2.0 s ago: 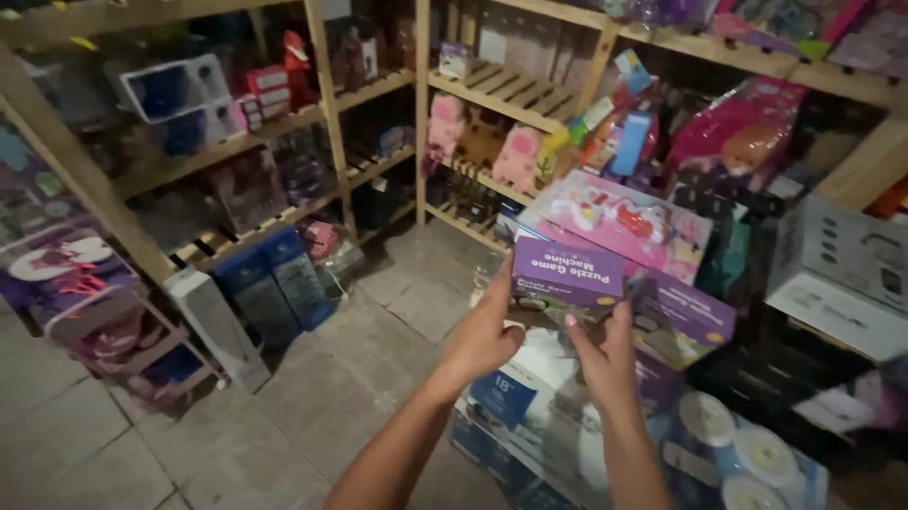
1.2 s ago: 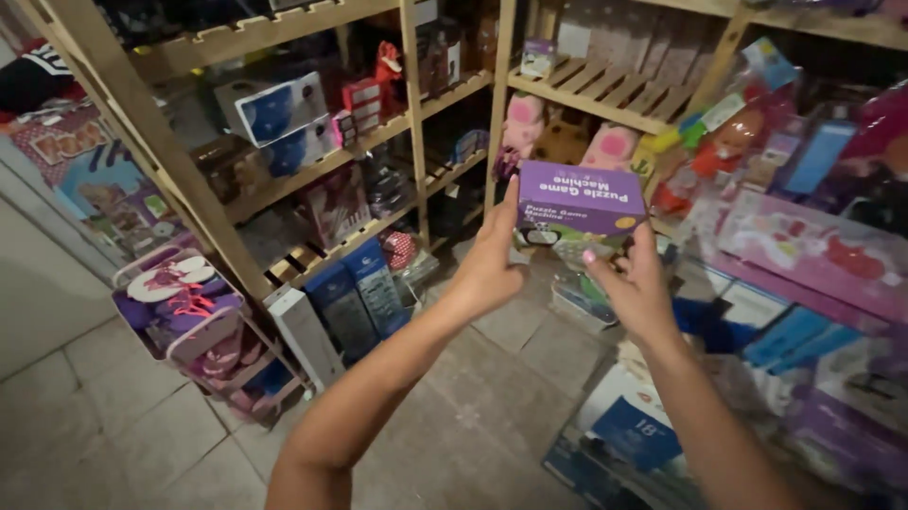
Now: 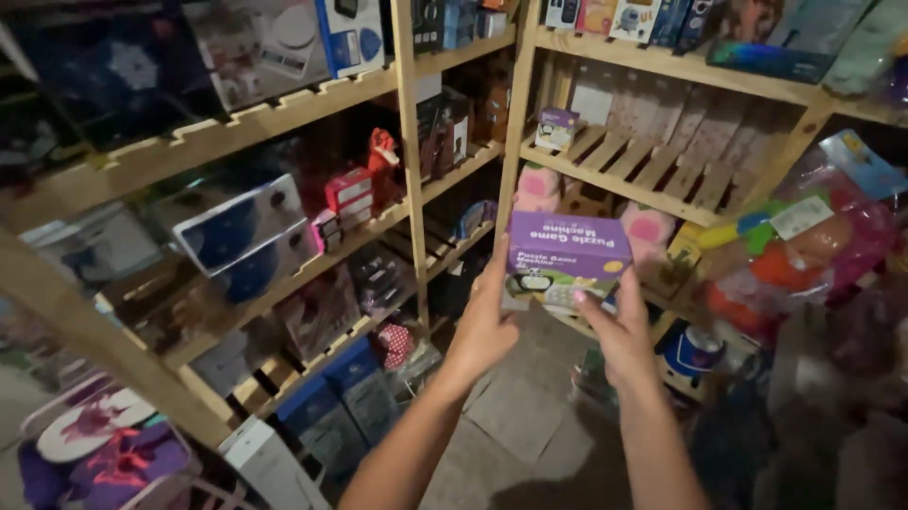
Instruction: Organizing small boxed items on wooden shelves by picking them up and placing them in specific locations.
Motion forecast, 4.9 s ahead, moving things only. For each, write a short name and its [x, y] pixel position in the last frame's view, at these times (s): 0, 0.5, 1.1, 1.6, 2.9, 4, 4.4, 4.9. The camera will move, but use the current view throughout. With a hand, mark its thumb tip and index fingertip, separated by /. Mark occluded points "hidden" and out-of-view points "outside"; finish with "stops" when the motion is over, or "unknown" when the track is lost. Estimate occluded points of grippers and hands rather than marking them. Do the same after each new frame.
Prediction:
purple Puzzle Game Machine box: [566, 259] [538, 175] [538, 131] [556, 116] [554, 127] stops
left hand: [514, 321]/[505, 231] [499, 200]/[498, 144] [503, 154]/[514, 114] [540, 119]/[533, 97] [534, 135]/[537, 110] [529, 116]/[533, 88] [536, 107]/[541, 76] [580, 97]/[591, 60]
right hand: [576, 292]/[620, 246] [542, 190]/[582, 160] [533, 122]/[548, 118] [560, 116]/[580, 114] [553, 139]/[575, 123] [564, 121]/[590, 103] [567, 96]/[597, 84] [621, 118]/[656, 96]

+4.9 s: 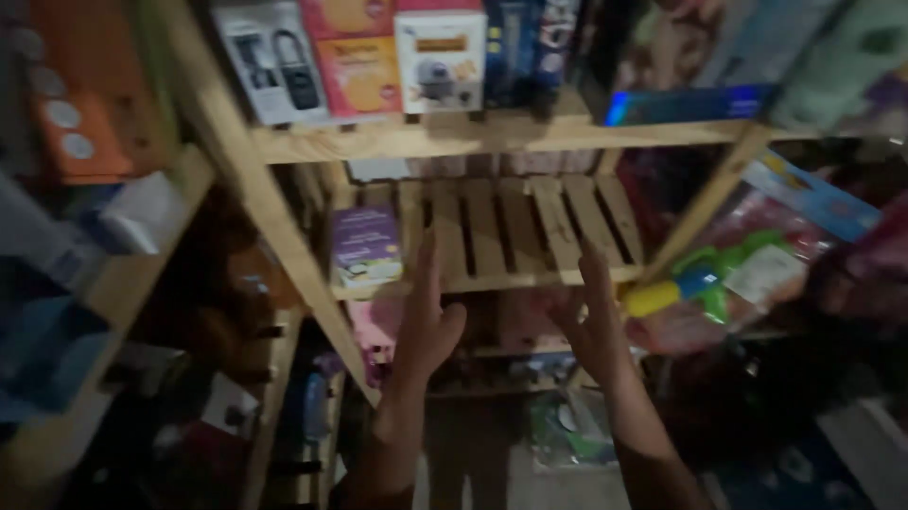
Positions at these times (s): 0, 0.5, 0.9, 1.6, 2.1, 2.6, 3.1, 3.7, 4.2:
left hand: [453, 307]/[430, 223] [614, 332]/[619, 256] [743, 389]/[814, 310] outside outside unknown
right hand: [551, 309]/[591, 247] [706, 354]/[774, 298] [874, 450]/outside outside unknown

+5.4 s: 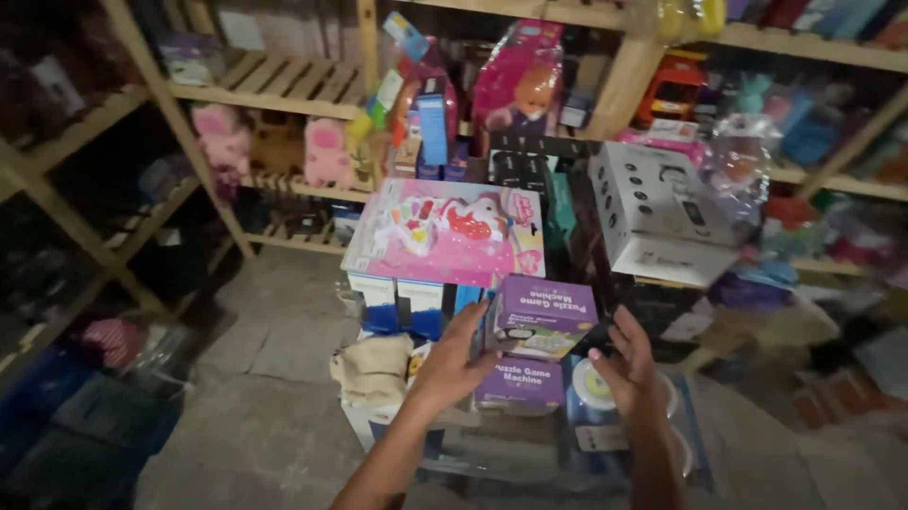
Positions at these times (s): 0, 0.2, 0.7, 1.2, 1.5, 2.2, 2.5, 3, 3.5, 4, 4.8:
purple Puzzle Game Machine box: [543, 316] [546, 318] [549, 317] [577, 310] [561, 319] [353, 389] [255, 414] [41, 442] outside outside outside
left hand: [498, 352]/[486, 300] [514, 359]/[499, 303] [523, 371]/[508, 303] [545, 381]/[530, 305] [527, 406]/[506, 322] outside/[252, 450] outside/[125, 478] outside outside outside outside
right hand: [595, 353]/[621, 312] [589, 351]/[611, 309] [567, 359]/[586, 314] [592, 357]/[614, 307] [584, 370]/[599, 308] [393, 447]/[393, 374] [298, 473]/[302, 400] [79, 503]/[148, 385] outside outside/[2, 207] outside

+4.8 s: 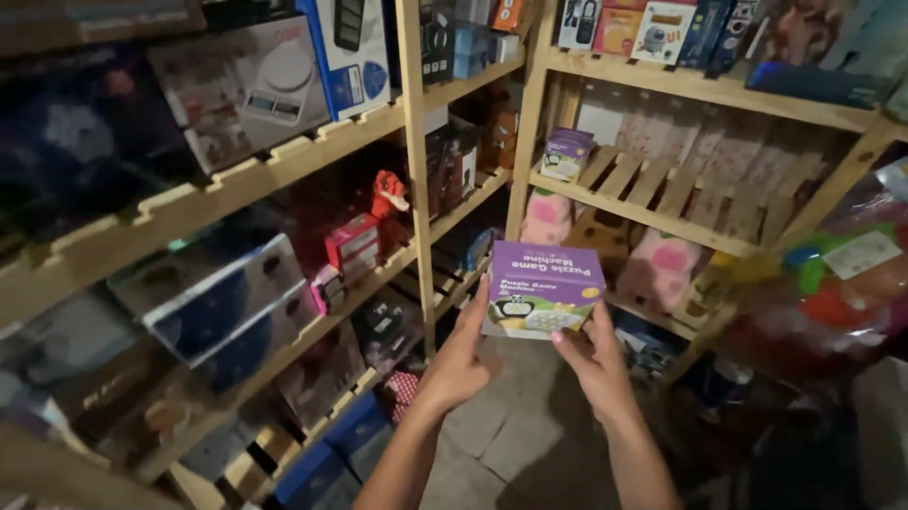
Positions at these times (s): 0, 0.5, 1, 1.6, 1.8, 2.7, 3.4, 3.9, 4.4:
purple Puzzle Game Machine box: [545, 290] [543, 229] [571, 149] [579, 127] [574, 116] [576, 103] [577, 101] [576, 81] [576, 81]
left hand: [498, 357]/[484, 276] [495, 275]/[498, 211] [534, 184]/[538, 136] [556, 153]/[553, 121] [551, 138]/[549, 104] [557, 123]/[554, 95] [559, 118]/[552, 89] [562, 98]/[559, 64] [580, 89]/[583, 55]
right hand: [556, 333]/[577, 286] [548, 262]/[571, 231] [576, 170]/[594, 146] [581, 138]/[607, 128] [576, 136]/[594, 126] [578, 120]/[594, 106] [582, 123]/[605, 102] [597, 96]/[622, 82] [620, 103]/[652, 83]

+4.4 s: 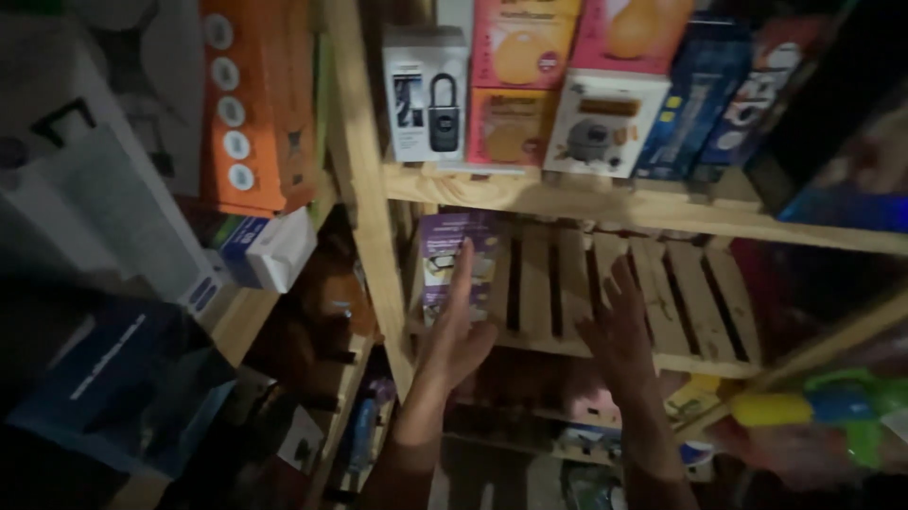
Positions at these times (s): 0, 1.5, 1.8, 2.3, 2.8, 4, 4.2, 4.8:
left hand: [490, 321]/[469, 234] outside outside unknown
right hand: [579, 319]/[627, 260] outside unknown

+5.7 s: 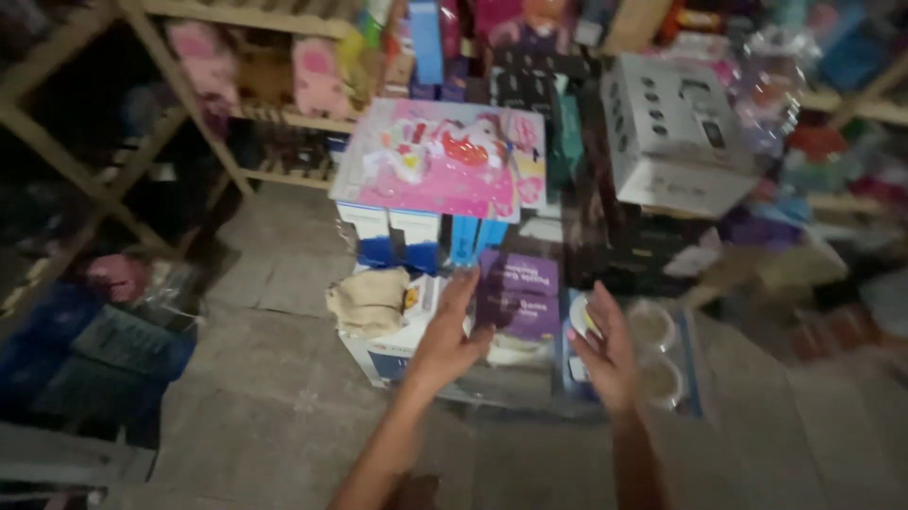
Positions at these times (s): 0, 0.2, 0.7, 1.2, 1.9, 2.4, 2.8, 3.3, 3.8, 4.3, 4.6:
purple Puzzle Game Machine box: [516, 320] [516, 320] [520, 315] [532, 315] [533, 325] [414, 354] [191, 340] outside outside outside outside
left hand: [490, 328]/[477, 266] [495, 343]/[477, 282] [494, 353]/[478, 304] [507, 366]/[491, 302] [498, 417]/[467, 325] [375, 471]/[317, 372] [132, 476]/[39, 374] outside outside outside outside
right hand: [568, 335]/[601, 288] [571, 339]/[589, 293] [548, 353]/[570, 307] [549, 352]/[576, 302] [577, 377]/[601, 298] [441, 422]/[471, 306] [226, 397]/[240, 285] [10, 357]/[23, 246] outside outside outside

